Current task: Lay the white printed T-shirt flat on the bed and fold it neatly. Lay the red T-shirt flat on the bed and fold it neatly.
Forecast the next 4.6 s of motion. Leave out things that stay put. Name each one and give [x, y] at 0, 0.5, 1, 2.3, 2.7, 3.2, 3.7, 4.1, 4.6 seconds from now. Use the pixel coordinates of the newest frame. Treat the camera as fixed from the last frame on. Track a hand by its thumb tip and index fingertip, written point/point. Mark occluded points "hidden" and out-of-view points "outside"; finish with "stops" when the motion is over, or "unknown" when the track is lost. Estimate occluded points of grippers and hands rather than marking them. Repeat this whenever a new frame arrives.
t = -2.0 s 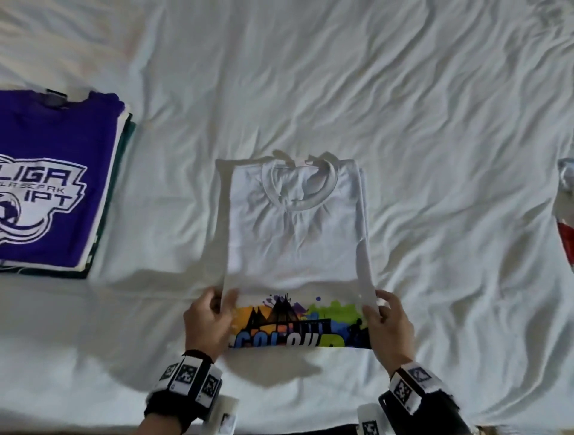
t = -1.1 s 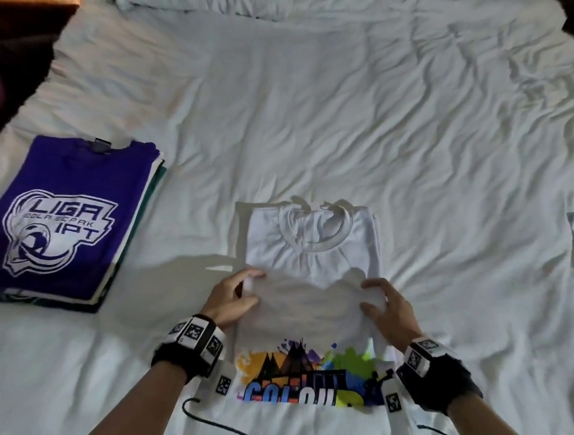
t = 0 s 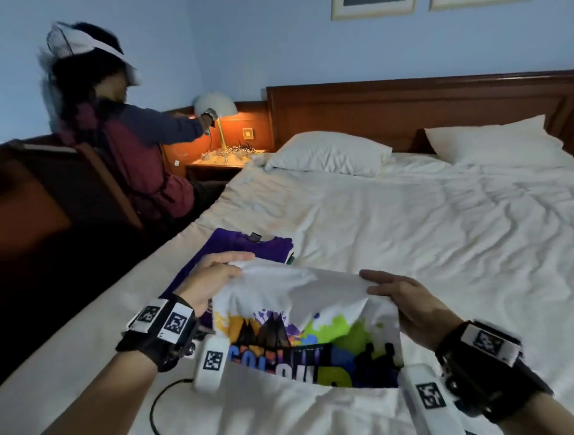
white printed T-shirt: [307, 307] [231, 232] [235, 273] [255, 269] [255, 269] hidden hidden hidden hidden
left hand: [239, 273]/[255, 260] [189, 210]/[195, 198] [187, 265]/[177, 282] [227, 260]/[223, 253] [546, 270]/[541, 266] outside outside outside outside
right hand: [369, 293]/[358, 275] [270, 223]/[276, 206] [248, 290]/[257, 294] [299, 282]/[296, 278] outside outside outside outside unknown

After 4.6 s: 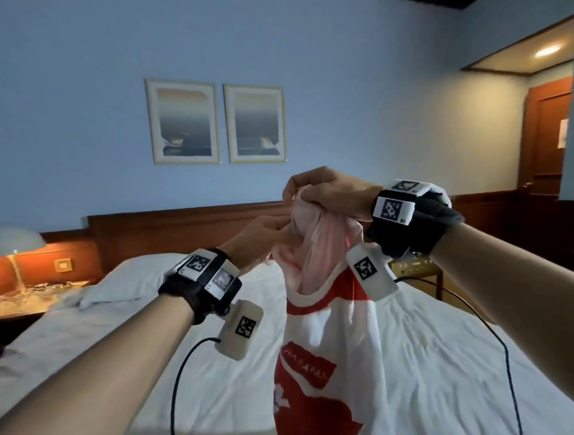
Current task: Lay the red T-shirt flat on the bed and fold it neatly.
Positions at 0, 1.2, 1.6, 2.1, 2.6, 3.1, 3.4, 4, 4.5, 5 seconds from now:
red T-shirt: [325, 368] [160, 338] [160, 349] [164, 342] [159, 359] [176, 353] [189, 312] [198, 296] [124, 332] outside
left hand: [303, 246]/[300, 244] [77, 145]/[69, 143] [39, 144]/[48, 156] [51, 159]/[42, 162] [38, 164]/[40, 167] [50, 163]/[35, 183] [48, 132]/[40, 143] [42, 76]/[40, 87] outside [220, 302]/[214, 314]
right hand: [304, 199]/[290, 207] [264, 166]/[266, 171] [264, 172]/[269, 170] [266, 165]/[268, 166] [264, 181]/[261, 172] [258, 170]/[270, 179] [273, 138]/[280, 147] [299, 115]/[302, 114] [215, 158]/[206, 165] [235, 261]/[236, 257]

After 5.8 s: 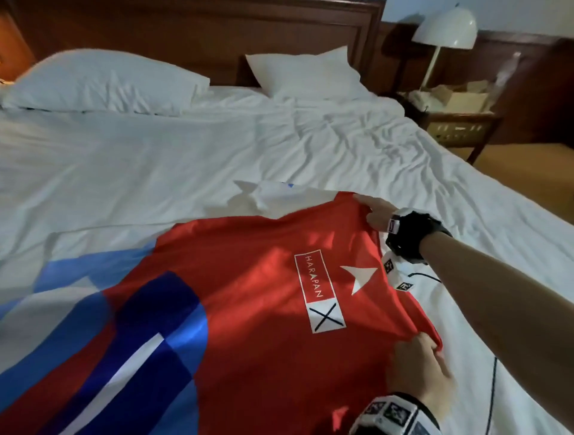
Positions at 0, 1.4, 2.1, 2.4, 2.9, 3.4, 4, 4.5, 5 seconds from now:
red T-shirt: [224, 314] [217, 336] [267, 310] [267, 308] [255, 316] [221, 351] [216, 342] [214, 351] [210, 343]
left hand: [435, 356]/[433, 350] outside outside outside outside outside outside outside [309, 425]/[280, 373]
right hand: [372, 218]/[355, 195] outside outside outside outside outside outside outside [323, 432]/[332, 378]

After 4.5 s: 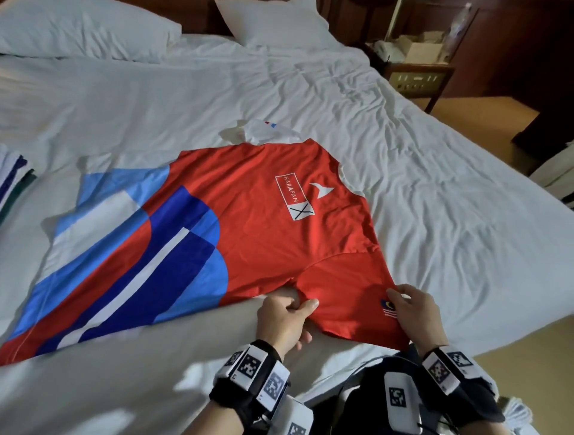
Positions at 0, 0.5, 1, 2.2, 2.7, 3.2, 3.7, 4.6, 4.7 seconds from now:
red T-shirt: [220, 238] [215, 241] [215, 241] [254, 221] [255, 211] [216, 209] [207, 203] [205, 185] [205, 185]
left hand: [316, 300]/[306, 313] [288, 243]/[269, 224] [285, 211]/[269, 198] [256, 130]/[246, 139] [245, 126]/[245, 129] [112, 162]/[110, 166] [96, 153]/[91, 158] [175, 178]/[174, 167] [150, 185]/[146, 170]
right hand: [389, 290]/[385, 295] [297, 247]/[302, 227] [288, 208]/[291, 190] [265, 133]/[274, 123] [285, 121]/[278, 114] [187, 150]/[194, 153] [173, 152]/[173, 150] [174, 210]/[184, 192] [181, 224]/[193, 210]

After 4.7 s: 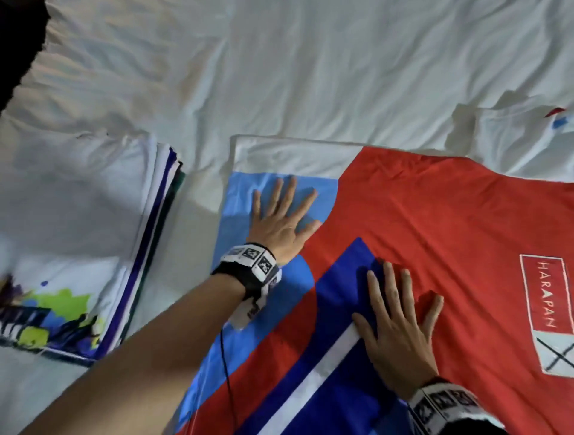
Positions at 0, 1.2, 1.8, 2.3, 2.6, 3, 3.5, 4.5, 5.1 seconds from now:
red T-shirt: [408, 278] [410, 334] [397, 335] [400, 315] [379, 300] [362, 278] [362, 278] [362, 278] [379, 268]
left hand: [314, 222]/[310, 190] [185, 395]/[173, 407] outside/[471, 409] outside outside outside/[460, 408] [529, 391]/[481, 332] [433, 195]/[409, 168] [402, 181]/[396, 152]
right hand: [355, 316]/[367, 278] outside outside outside outside outside outside outside [527, 136]/[520, 119]

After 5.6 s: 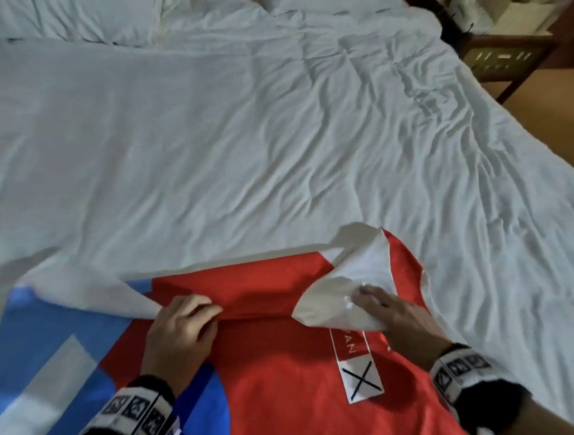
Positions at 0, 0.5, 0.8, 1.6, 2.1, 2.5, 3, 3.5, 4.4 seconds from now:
red T-shirt: [242, 359] [233, 359] [227, 363] [233, 380] [226, 389] [236, 395] [236, 395] [235, 402] outside
left hand: [213, 319]/[217, 311] [322, 344]/[324, 320] [314, 391]/[317, 374] [155, 321]/[156, 306] outside outside/[21, 352] [134, 400]/[138, 326] [133, 378]/[154, 331] [295, 380]/[287, 345]
right hand: [384, 326]/[352, 300] [377, 375]/[360, 341] [395, 385]/[396, 378] [281, 328]/[273, 319] [228, 337]/[216, 320] [275, 336]/[219, 299] [300, 360]/[287, 294] [366, 319]/[339, 298] [380, 380]/[377, 350]

